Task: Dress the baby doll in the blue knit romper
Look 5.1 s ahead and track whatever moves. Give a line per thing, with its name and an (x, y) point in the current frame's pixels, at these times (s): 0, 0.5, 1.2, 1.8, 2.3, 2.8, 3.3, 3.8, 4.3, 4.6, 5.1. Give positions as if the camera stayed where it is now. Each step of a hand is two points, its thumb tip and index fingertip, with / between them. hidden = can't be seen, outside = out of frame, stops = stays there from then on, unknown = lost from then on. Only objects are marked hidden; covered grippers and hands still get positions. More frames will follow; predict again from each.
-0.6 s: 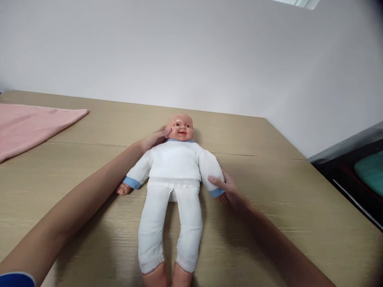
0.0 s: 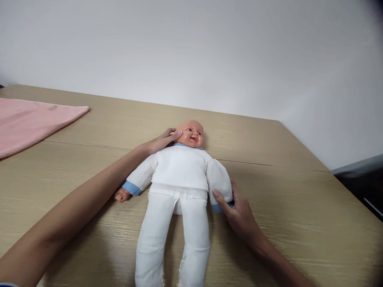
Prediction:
baby doll in white outfit: (178, 185) (179, 185) (173, 188) (176, 198) stops
left hand: (182, 131)/(181, 133) (182, 131)/(182, 137) (255, 229)/(241, 230) unknown
right hand: (214, 189)/(215, 180) (215, 190)/(215, 181) (223, 197)/(231, 178) unknown

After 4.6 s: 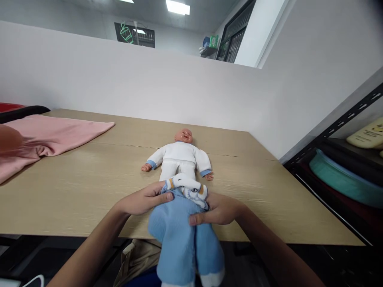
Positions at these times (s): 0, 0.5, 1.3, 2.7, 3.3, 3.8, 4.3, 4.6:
blue knit romper: (184, 227) (181, 229) (181, 229) (175, 207) (174, 194) (183, 201) (185, 201) (190, 198)
left hand: (174, 195)/(181, 196) (162, 231)/(173, 215) (158, 223)/(164, 222) (156, 199)/(159, 184) (159, 184)/(162, 174) (174, 194)/(178, 176) (184, 195)/(192, 186) (187, 190)/(189, 185)
right hand: (189, 225)/(173, 194) (179, 200)/(177, 198) (183, 228)/(168, 226) (176, 206)/(172, 193) (175, 184)/(177, 181) (188, 186)/(193, 185) (199, 199)/(194, 190) (202, 195)/(196, 198)

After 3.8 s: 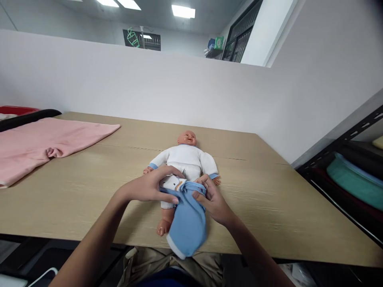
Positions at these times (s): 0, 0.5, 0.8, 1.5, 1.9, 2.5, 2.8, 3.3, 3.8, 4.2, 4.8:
blue knit romper: (187, 209) (189, 209) (195, 205) (192, 201) (192, 201) (201, 202) (203, 210) (202, 223) (203, 220) (199, 210) (195, 201)
left hand: (177, 200)/(181, 180) (188, 202)/(197, 192) (191, 197)/(193, 191) (197, 189)/(201, 194) (185, 201)/(198, 198) (196, 214)/(204, 206) (195, 211)/(196, 196) (193, 222)/(195, 208) (200, 216)/(201, 198) (193, 213)/(201, 193) (203, 208)/(195, 202)
right hand: (192, 192)/(197, 191) (204, 207)/(198, 197) (207, 203)/(201, 205) (199, 218)/(196, 212) (203, 201)/(195, 196) (204, 204)/(206, 198) (212, 221)/(211, 213) (211, 232)/(209, 221) (206, 228)/(207, 215) (206, 222)/(216, 207) (210, 210)/(210, 201)

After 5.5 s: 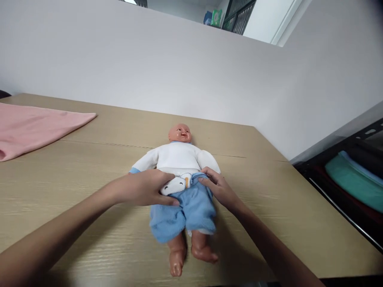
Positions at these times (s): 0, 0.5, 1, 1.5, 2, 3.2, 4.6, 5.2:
baby doll in white outfit: (178, 170) (178, 170) (178, 170) (178, 170) (178, 170) (189, 162) (185, 165) (185, 164)
blue knit romper: (183, 206) (185, 192) (181, 183) (182, 188) (188, 181) (190, 180) (188, 181) (186, 176)
left hand: (182, 203)/(169, 192) (178, 161)/(171, 161) (172, 152)/(171, 153) (162, 170)/(159, 171) (172, 156)/(171, 161) (168, 155)/(171, 155) (163, 154)/(161, 156) (165, 160)/(167, 159)
right hand: (199, 178)/(200, 181) (191, 163)/(193, 167) (193, 153)/(194, 156) (199, 165)/(198, 170) (205, 157)/(203, 160) (212, 158)/(205, 163) (181, 143)/(181, 143) (166, 144)/(157, 140)

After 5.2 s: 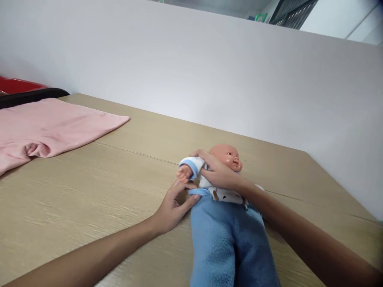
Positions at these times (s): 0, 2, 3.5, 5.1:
blue knit romper: (229, 233) (230, 235) (224, 240) (229, 244)
left hand: (199, 195)/(200, 193) (210, 171)/(209, 175) (270, 204)/(264, 198) (265, 194)/(265, 188)
right hand: (200, 170)/(189, 163) (224, 172)/(223, 170) (301, 216)/(307, 206) unknown

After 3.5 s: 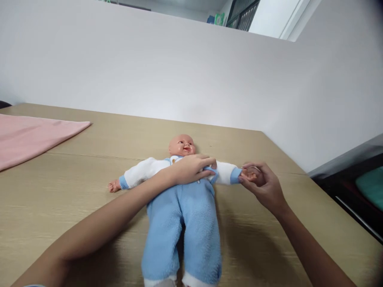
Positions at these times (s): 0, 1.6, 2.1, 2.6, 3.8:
left hand: (216, 175)/(215, 172) (211, 167)/(213, 163) (204, 162)/(206, 159) (197, 160)/(203, 158) (159, 183)/(157, 186)

